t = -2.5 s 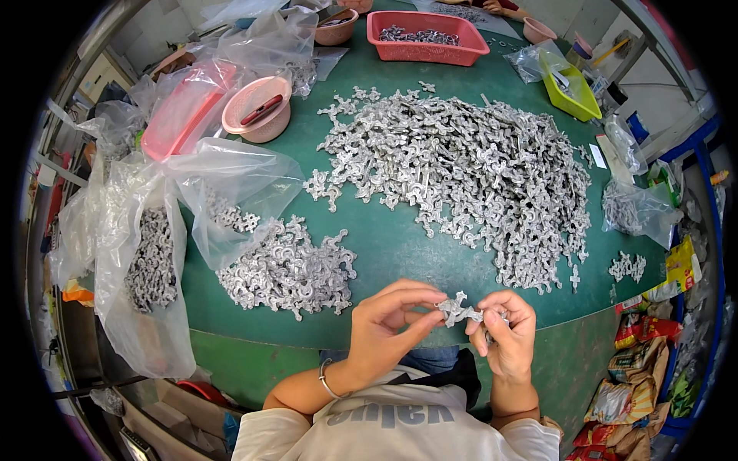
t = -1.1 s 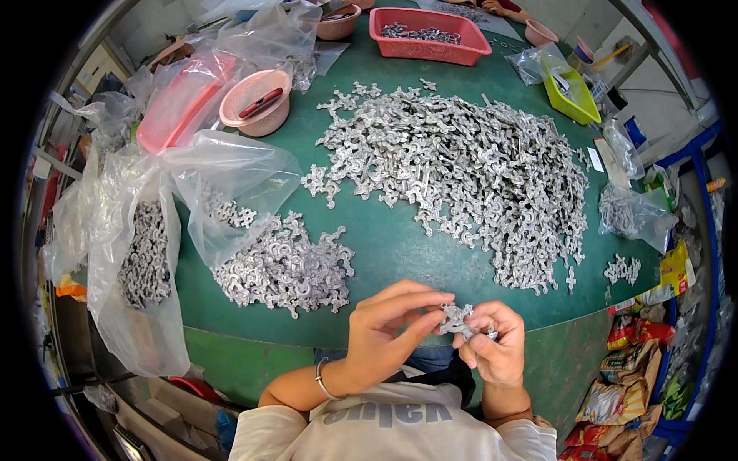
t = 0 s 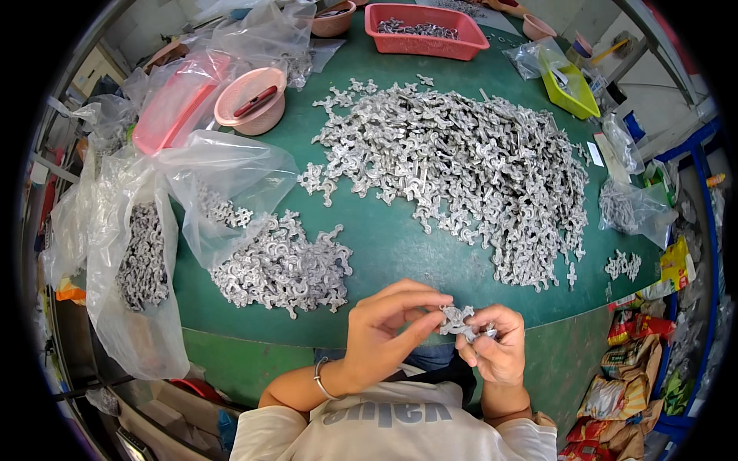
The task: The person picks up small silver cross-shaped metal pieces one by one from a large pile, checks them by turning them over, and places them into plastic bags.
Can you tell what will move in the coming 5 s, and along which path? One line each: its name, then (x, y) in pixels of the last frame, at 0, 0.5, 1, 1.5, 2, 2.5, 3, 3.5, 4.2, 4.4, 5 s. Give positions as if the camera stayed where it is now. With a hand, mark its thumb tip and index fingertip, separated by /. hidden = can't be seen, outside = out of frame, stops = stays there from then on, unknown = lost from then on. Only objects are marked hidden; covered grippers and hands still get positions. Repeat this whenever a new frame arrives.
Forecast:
silver cross-shaped metal piece: hidden hidden hidden hidden hidden hidden hidden hidden (471, 236) (468, 265) (453, 311)
small silver metal piece: (489, 332) (490, 334) (488, 330) (488, 331) (488, 336) (486, 340) (492, 346) (490, 347) (491, 334) (491, 330) (492, 320)
left hand: (436, 319)/(447, 297) (439, 320)/(449, 297) (438, 324)/(450, 307) (437, 328)/(447, 309) (434, 327)/(445, 308) (437, 322)/(448, 302) (427, 320)/(438, 303) (422, 313)/(432, 297) (299, 265)/(307, 242) (399, 298)/(403, 269) (426, 319)/(433, 308)
right hand: (476, 341)/(467, 322) (475, 344)/(470, 322) (480, 334)/(468, 320) (480, 335)/(465, 322) (478, 344)/(467, 326) (465, 355)/(466, 336) (457, 344)/(468, 328) (458, 339)/(467, 328) (471, 244)/(479, 236) (480, 261)/(468, 271) (471, 307)/(462, 298)

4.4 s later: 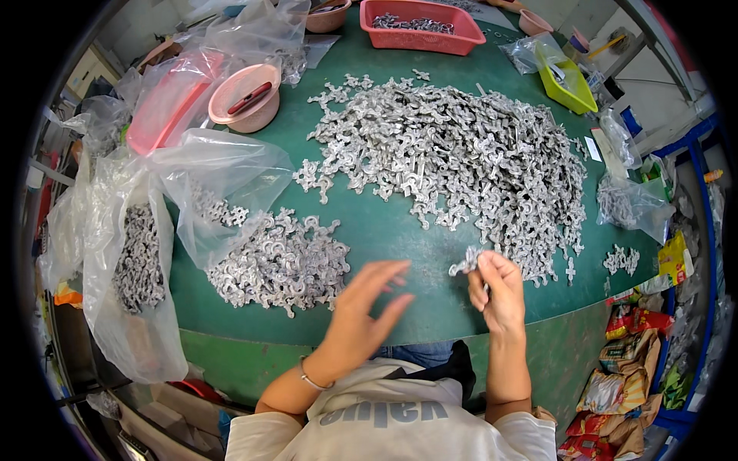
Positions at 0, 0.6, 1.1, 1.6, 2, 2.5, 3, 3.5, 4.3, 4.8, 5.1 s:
silver cross-shaped metal piece: (467, 262) (453, 308) (458, 315) (462, 316) (458, 323) (457, 323) (458, 319) (459, 316) (449, 310) hidden hidden
left hand: (398, 296)/(403, 266) (426, 316)/(434, 306) (424, 317)/(437, 323) (432, 322)/(443, 325) (433, 324)/(449, 339) (437, 331)/(448, 344) (432, 322)/(450, 341) (435, 320)/(447, 339) (432, 308)/(436, 337) (410, 299)/(428, 305) (407, 300)/(424, 306)
right hand: (479, 257)/(467, 267) (471, 303)/(462, 295) (478, 302)/(466, 309) (484, 298)/(466, 300) (468, 299)/(469, 311) (470, 297)/(465, 311) (480, 294)/(470, 307) (485, 303)/(457, 299) (467, 292)/(462, 304) (466, 236)/(468, 220) (450, 230)/(454, 213)

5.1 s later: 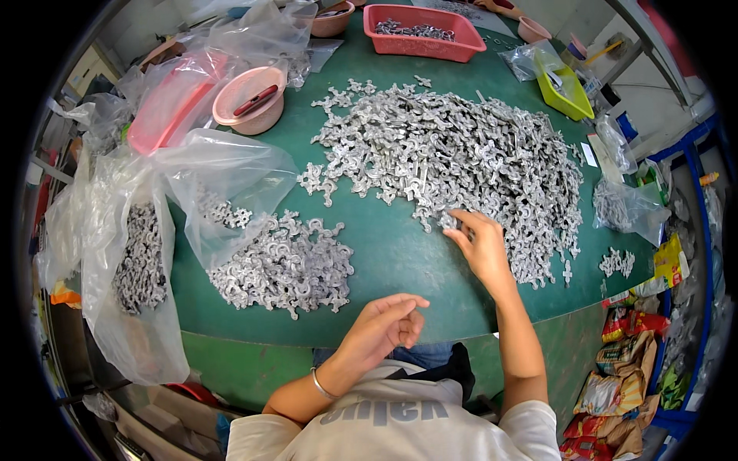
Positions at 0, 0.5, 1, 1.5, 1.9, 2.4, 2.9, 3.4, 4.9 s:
silver cross-shaped metal piece: (449, 220) (441, 283) (449, 305) (450, 312) (451, 312) hidden hidden hidden hidden
silver cross-shaped metal piece: hidden hidden hidden hidden (459, 220) (459, 220) (465, 229) (429, 295) hidden
small silver metal piece: hidden (462, 320) (469, 328) (472, 332) (474, 332) (472, 329) (469, 326) (467, 323) hidden
left hand: (410, 301)/(426, 307) (429, 306)/(424, 275) (424, 325)/(429, 307) (429, 342)/(434, 315) (429, 340)/(434, 314) (297, 271)/(293, 257) (335, 291)/(331, 276) (412, 302)/(417, 281) (386, 295)/(387, 266)
right hand: (450, 233)/(454, 217) (460, 278)/(435, 294) (468, 291)/(447, 287) (470, 295)/(451, 292) (471, 297)/(452, 293) (466, 242)/(477, 228) (478, 229)/(477, 229) (460, 294)/(450, 291) (444, 271)/(435, 281)

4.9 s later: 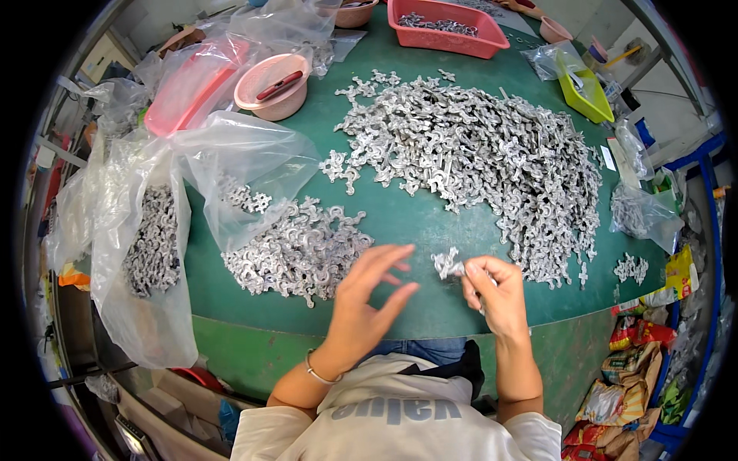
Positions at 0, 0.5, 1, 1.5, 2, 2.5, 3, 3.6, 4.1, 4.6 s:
silver cross-shaped metal piece: (447, 265) (445, 294) (445, 302) (554, 246) (562, 257) (571, 272) (574, 278) (602, 215) (567, 237) (524, 269)
small silver metal piece: hidden (492, 309) (492, 317) hidden hidden hidden hidden (604, 244) (586, 275) (563, 286)
left hand: (409, 286)/(412, 256) (429, 300)/(434, 280) (428, 309)/(436, 287) (436, 301)/(443, 276) (461, 283)/(462, 263) (561, 272)/(567, 257) (566, 277)/(570, 262) (534, 268)/(537, 259) (537, 255)/(537, 236) (511, 268)/(516, 255)
right hand: (468, 265)/(458, 274) (471, 295)/(463, 305) (473, 305)/(466, 315) (566, 251)/(556, 256) (613, 211)/(620, 205) (574, 284)/(585, 278) (576, 292)/(589, 284) (610, 216)/(606, 224) (582, 240)/(576, 244) (545, 277)/(538, 281)

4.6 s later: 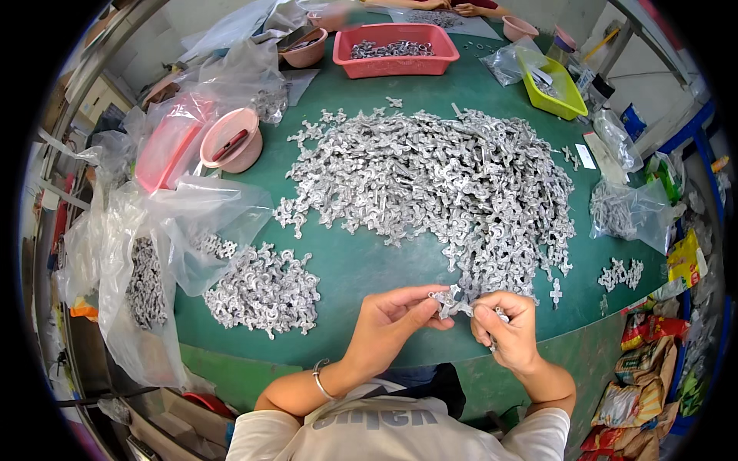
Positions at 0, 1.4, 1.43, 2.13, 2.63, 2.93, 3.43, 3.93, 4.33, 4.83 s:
silver cross-shaped metal piece: (451, 303) (433, 323) (432, 322) (430, 328) (431, 329) (430, 328) (552, 272) hidden hidden hidden
small silver metal piece: (500, 318) (486, 345) (486, 346) (487, 353) (488, 352) (484, 349) hidden hidden hidden hidden
left hand: (432, 305)/(442, 289) (412, 322)/(428, 305) (412, 321)/(427, 304) (409, 329)/(425, 311) (411, 334)/(426, 313) (409, 330)/(420, 310) (428, 330)/(434, 295) (436, 337)/(450, 314) outside/(547, 456) outside/(563, 440)
right hand: (477, 310)/(470, 314) (460, 337)/(453, 330) (459, 339)/(452, 331) (453, 347)/(452, 335) (459, 345)/(454, 336) (459, 342)/(450, 342) (562, 290)/(551, 289) (587, 287)/(583, 289) (580, 257)/(578, 258) (587, 189)/(589, 188)

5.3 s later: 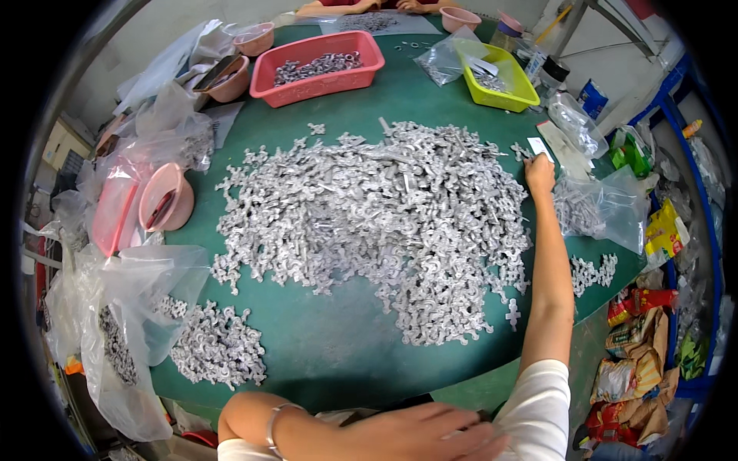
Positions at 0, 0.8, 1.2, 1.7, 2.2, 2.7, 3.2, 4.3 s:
silver cross-shaped metal piece: hidden hidden (410, 311) (343, 391) (346, 395) (344, 390) hidden hidden
small silver metal piece: hidden hidden hidden (375, 408) (392, 411) (388, 407) hidden hidden
left hand: outside/(497, 451) (375, 389)/(381, 368) (352, 396)/(358, 371) (326, 396)/(328, 375) (324, 391)/(330, 392) (320, 384)/(328, 390) (190, 341)/(186, 344) (261, 359)/(258, 350)
right hand: (525, 159)/(536, 162) (425, 267)/(446, 270) (418, 308)/(416, 310) (359, 385)/(352, 385) (364, 402)/(366, 399) (367, 392)/(366, 396) (426, 327)/(432, 317) (412, 287)/(421, 270)

